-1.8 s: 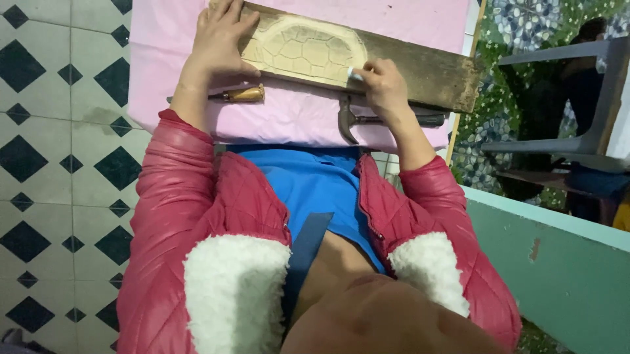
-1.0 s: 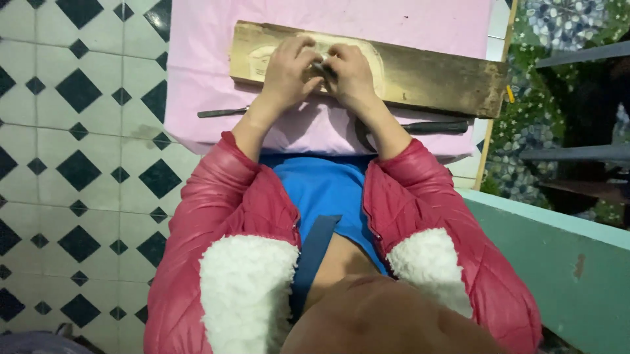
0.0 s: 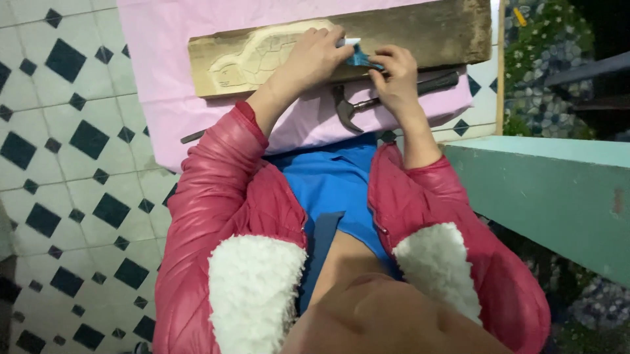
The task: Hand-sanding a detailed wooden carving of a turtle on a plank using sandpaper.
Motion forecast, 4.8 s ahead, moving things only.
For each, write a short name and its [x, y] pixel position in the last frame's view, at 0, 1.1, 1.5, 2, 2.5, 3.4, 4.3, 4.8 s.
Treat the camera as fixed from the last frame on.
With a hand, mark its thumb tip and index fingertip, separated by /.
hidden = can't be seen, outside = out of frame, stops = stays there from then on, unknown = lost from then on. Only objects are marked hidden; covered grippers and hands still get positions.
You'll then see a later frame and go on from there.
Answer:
folded blue sandpaper: [358, 55] [313, 41] [324, 39] [308, 32] [288, 27] [244, 75] [298, 76] [323, 69]
left hand: [348, 57]/[345, 48] [305, 50]/[310, 42] [316, 48]/[323, 38] [302, 43]/[305, 34] [282, 45]/[286, 25] [238, 92]/[241, 74] [281, 94]/[297, 73] [305, 79]/[322, 71]
right hand: [372, 68]/[369, 58] [367, 56]/[363, 51] [369, 55]/[364, 53] [367, 54]/[361, 52] stops

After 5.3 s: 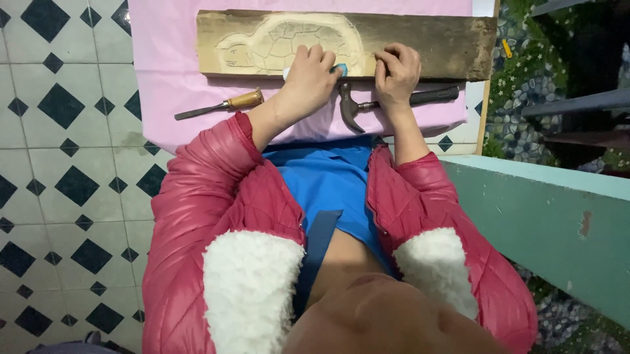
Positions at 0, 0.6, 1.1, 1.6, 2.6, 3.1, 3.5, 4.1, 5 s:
folded blue sandpaper: [340, 70] [342, 68] [334, 49] [343, 46] [290, 19] [268, 29] [296, 28] [292, 36] [314, 42]
left hand: [329, 79]/[333, 72] [333, 79]/[334, 74] [330, 62]/[336, 56] [338, 57]/[341, 51] [290, 34]/[294, 26] [262, 45]/[264, 40] [291, 44]/[296, 35] [290, 48]/[289, 46] [310, 56]/[306, 58]

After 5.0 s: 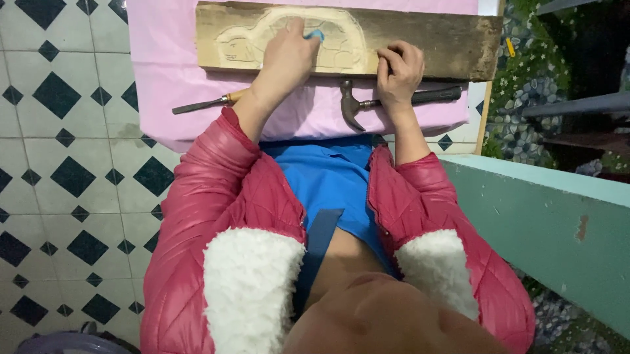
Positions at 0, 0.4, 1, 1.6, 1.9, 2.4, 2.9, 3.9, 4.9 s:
folded blue sandpaper: [315, 35] [321, 55] [295, 57] [248, 59] [281, 57] [252, 36] [281, 37] [350, 48] [349, 54]
left hand: [311, 50]/[307, 52] [305, 65]/[311, 65] [293, 67]/[296, 63] [246, 76]/[249, 62] [271, 70]/[273, 62] [246, 49]/[252, 47] [273, 48]/[277, 45] [338, 49]/[340, 48] [335, 62]/[345, 56]

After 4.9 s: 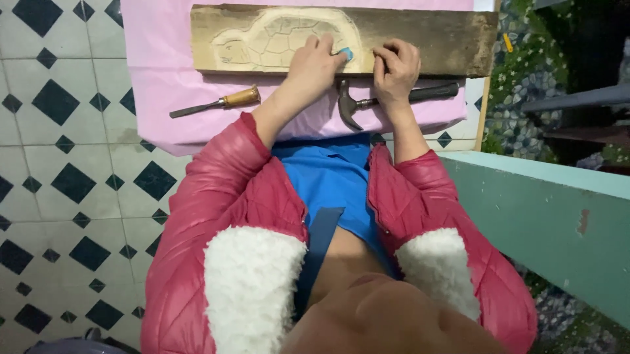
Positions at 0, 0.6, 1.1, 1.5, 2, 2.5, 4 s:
folded blue sandpaper: [345, 54] [329, 64] [329, 71] [317, 71] [255, 69] [244, 48] [344, 41]
left hand: [331, 62]/[341, 56] [312, 76]/[327, 66] [314, 86]/[330, 68] [307, 85]/[316, 66] [251, 85]/[258, 65] [241, 71]/[244, 55] [333, 48]/[336, 47]

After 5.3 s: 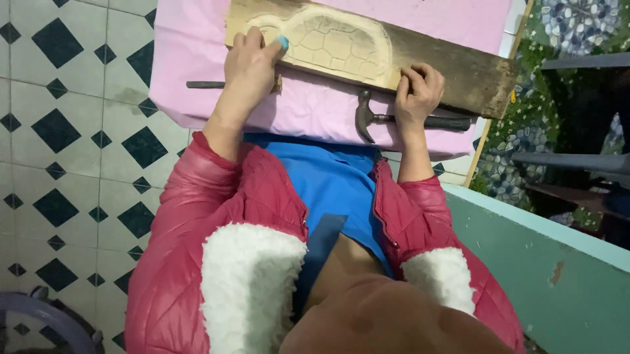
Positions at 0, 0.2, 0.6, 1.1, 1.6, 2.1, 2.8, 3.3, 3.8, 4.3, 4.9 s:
folded blue sandpaper: [282, 42] [283, 47] [295, 62] [300, 69] [287, 66] [289, 57] [289, 66] [290, 59] [273, 50] [275, 32] [319, 15]
left hand: [270, 54]/[275, 52] [270, 64]/[280, 51] [285, 78]/[294, 60] [292, 73]/[299, 68] [282, 66]/[290, 65] [275, 60]/[291, 54] [288, 69]/[291, 67] [269, 59]/[291, 56] [258, 51]/[273, 53] [262, 39]/[273, 36] [306, 31]/[312, 26]

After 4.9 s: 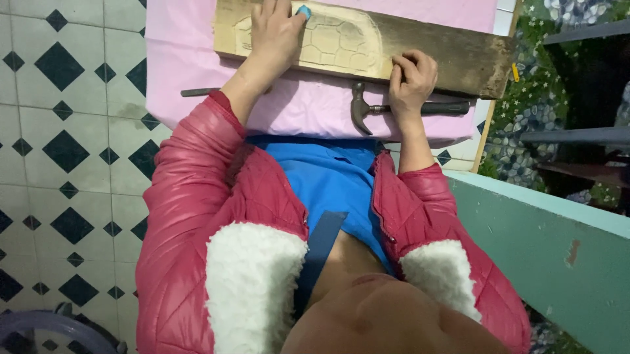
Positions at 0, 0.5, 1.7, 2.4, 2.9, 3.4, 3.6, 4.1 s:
folded blue sandpaper: [303, 13] [355, 24] [337, 62] [317, 55] [287, 36] [293, 18] [322, 18] [325, 11]
left hand: [292, 30]/[297, 24] [348, 34]/[350, 30] [321, 71]/[337, 61] [303, 69]/[316, 58] [278, 55]/[287, 39] [281, 40]/[289, 26] [313, 28]/[316, 23] [309, 29]/[320, 17]

